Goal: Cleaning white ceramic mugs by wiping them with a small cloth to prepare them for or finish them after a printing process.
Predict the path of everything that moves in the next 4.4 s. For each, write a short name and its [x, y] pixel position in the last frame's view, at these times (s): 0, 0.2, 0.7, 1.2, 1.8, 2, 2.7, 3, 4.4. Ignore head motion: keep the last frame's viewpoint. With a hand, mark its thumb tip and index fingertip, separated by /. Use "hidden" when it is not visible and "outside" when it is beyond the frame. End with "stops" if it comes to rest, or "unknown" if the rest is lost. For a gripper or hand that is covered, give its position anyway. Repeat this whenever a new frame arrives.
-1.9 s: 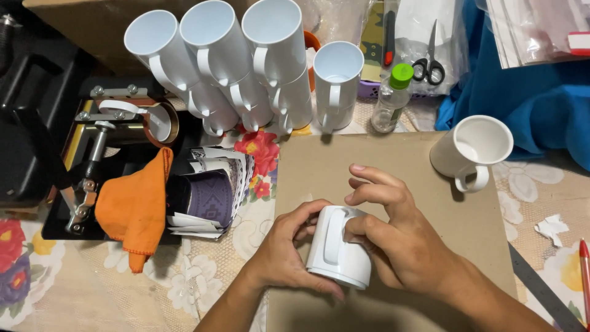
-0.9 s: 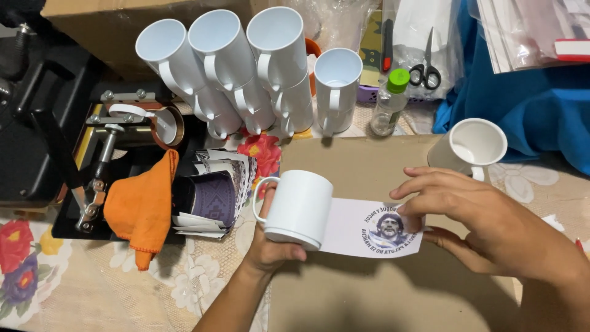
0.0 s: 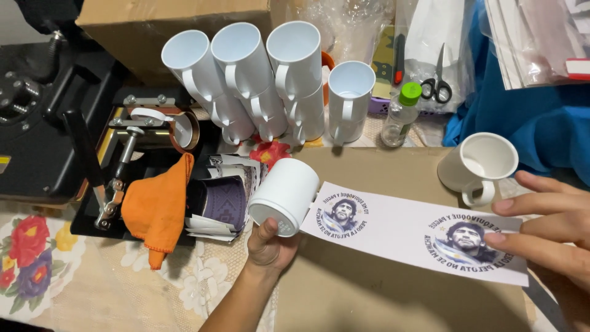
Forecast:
small white mug: [284, 196] [284, 195] [272, 189] [327, 173] [353, 177] stops
printed transfer paper strip: [413, 233] [412, 230] [445, 213] [479, 196] [454, 211] [450, 217] [416, 218] [412, 211] [409, 220]
left hand: [274, 219]/[283, 182] [273, 222]/[285, 184] [262, 212]/[270, 170] [343, 200]/[328, 167] [408, 273]/[359, 217] [464, 317]/[461, 205] [422, 229]/[425, 211] [418, 205]/[423, 203] [420, 218]/[406, 225]
right hand: [529, 259]/[491, 233] [494, 263]/[481, 242] unknown

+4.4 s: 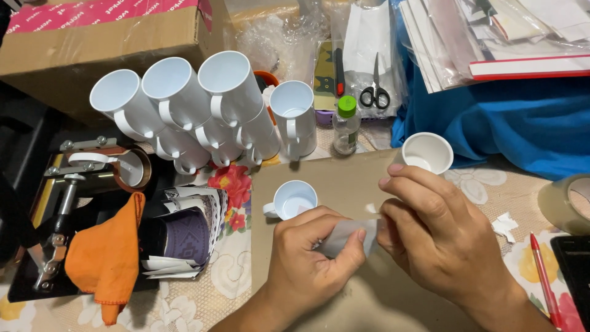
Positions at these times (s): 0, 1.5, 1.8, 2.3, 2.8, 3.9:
printed transfer paper strip: [350, 237] [268, 220] [278, 197] [306, 195] [294, 201] [288, 223]
left hand: [360, 233]/[350, 241] [266, 218]/[260, 217] [249, 182]/[252, 169] [298, 223]/[308, 187] [312, 217]/[305, 193] [340, 239]/[327, 219]
right hand: [386, 212]/[389, 204] [497, 244]/[503, 221] [449, 238]/[461, 213] [355, 221]/[347, 218] [353, 224]/[369, 209] [353, 223]/[351, 213]

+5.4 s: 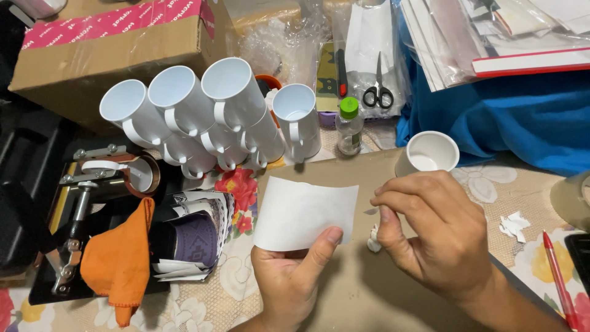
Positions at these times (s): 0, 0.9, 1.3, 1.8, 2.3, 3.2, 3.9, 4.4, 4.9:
small white mug: [304, 205] [304, 205] [304, 205] [304, 205] [304, 205] [304, 205] [301, 208] [309, 231] [307, 232]
printed transfer paper strip: [304, 214] [244, 222] [298, 217] [366, 256] [341, 261] [196, 232] stops
left hand: [336, 235]/[322, 213] [290, 237]/[257, 203] [337, 265]/[305, 219] [336, 272]/[352, 248] [293, 301]/[268, 249] [190, 281]/[144, 287] [279, 218]/[275, 208] [282, 226]/[278, 237] [287, 220]/[280, 232]
right hand: [386, 206]/[380, 204] [512, 236]/[517, 233] [476, 254]/[477, 244] [380, 310]/[385, 227] [369, 240]/[360, 235] [374, 261]/[359, 242] [396, 262]/[399, 223] [377, 253]/[370, 242] [392, 249]/[387, 235]

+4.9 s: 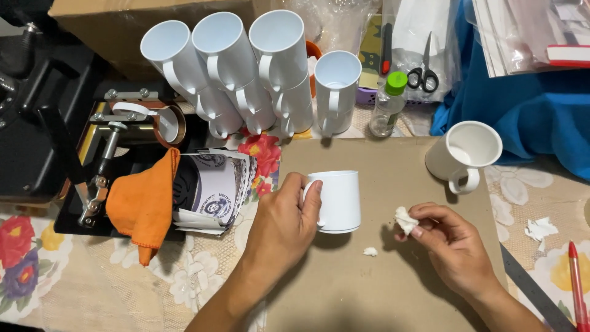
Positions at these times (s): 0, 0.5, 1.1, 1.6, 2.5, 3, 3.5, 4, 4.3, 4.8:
small white mug: [335, 202] [343, 206] [346, 196] [349, 198] [354, 199] [350, 203] stops
crumpled white wiping cloth: [405, 220] [389, 191] [358, 190] [350, 186] [351, 211] [356, 214] [316, 176] [339, 186] stops
left hand: [316, 187]/[306, 199] [333, 184]/[317, 191] [333, 189]/[329, 182] [333, 192]/[352, 177] [344, 210]/[344, 211] [345, 216]/[351, 216] [308, 185]/[319, 179] [332, 205]/[343, 206] [327, 217]/[336, 225] [329, 207]/[338, 216]
right hand: [414, 232]/[411, 218] [395, 208]/[391, 186] [364, 202]/[368, 195] [346, 221]/[353, 185] [336, 224]/[351, 177] [339, 225]/[349, 179] [339, 233]/[348, 175] [337, 229]/[344, 180] stops

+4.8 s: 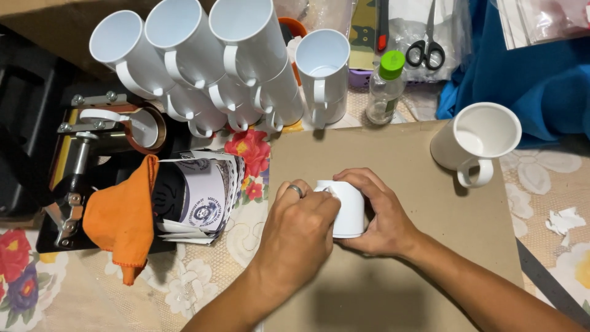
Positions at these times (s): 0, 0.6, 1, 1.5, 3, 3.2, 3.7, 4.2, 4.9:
crumpled white wiping cloth: [329, 192] [334, 201] [334, 217] [339, 229] [331, 203] [333, 215] [329, 202] [334, 216] [331, 193]
left hand: [318, 215]/[328, 225] [323, 216]/[340, 211] [314, 236]/[335, 230] [322, 238]/[340, 230] [324, 223]/[336, 218] [322, 238]/[336, 236] [323, 222]/[336, 209] [318, 232]/[336, 220] [325, 212]/[339, 207]

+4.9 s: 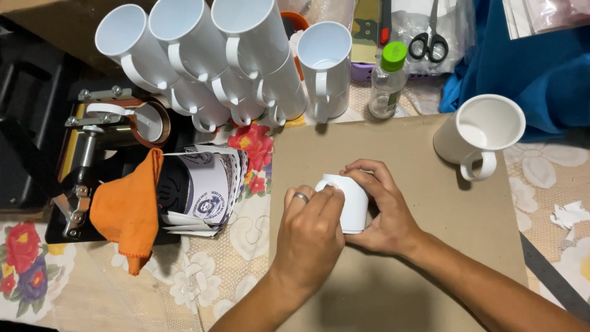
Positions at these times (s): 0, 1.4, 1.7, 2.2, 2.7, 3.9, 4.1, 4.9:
crumpled white wiping cloth: [332, 186] [345, 217] [332, 194] [333, 196] [328, 194] [333, 197] [339, 213] [343, 206]
left hand: [326, 205]/[340, 200] [333, 229]/[349, 218] [329, 212]/[340, 203] [331, 216]/[339, 205] [327, 211]/[335, 206] [336, 221]/[337, 208] [338, 229]/[343, 224] [348, 230]/[349, 220]

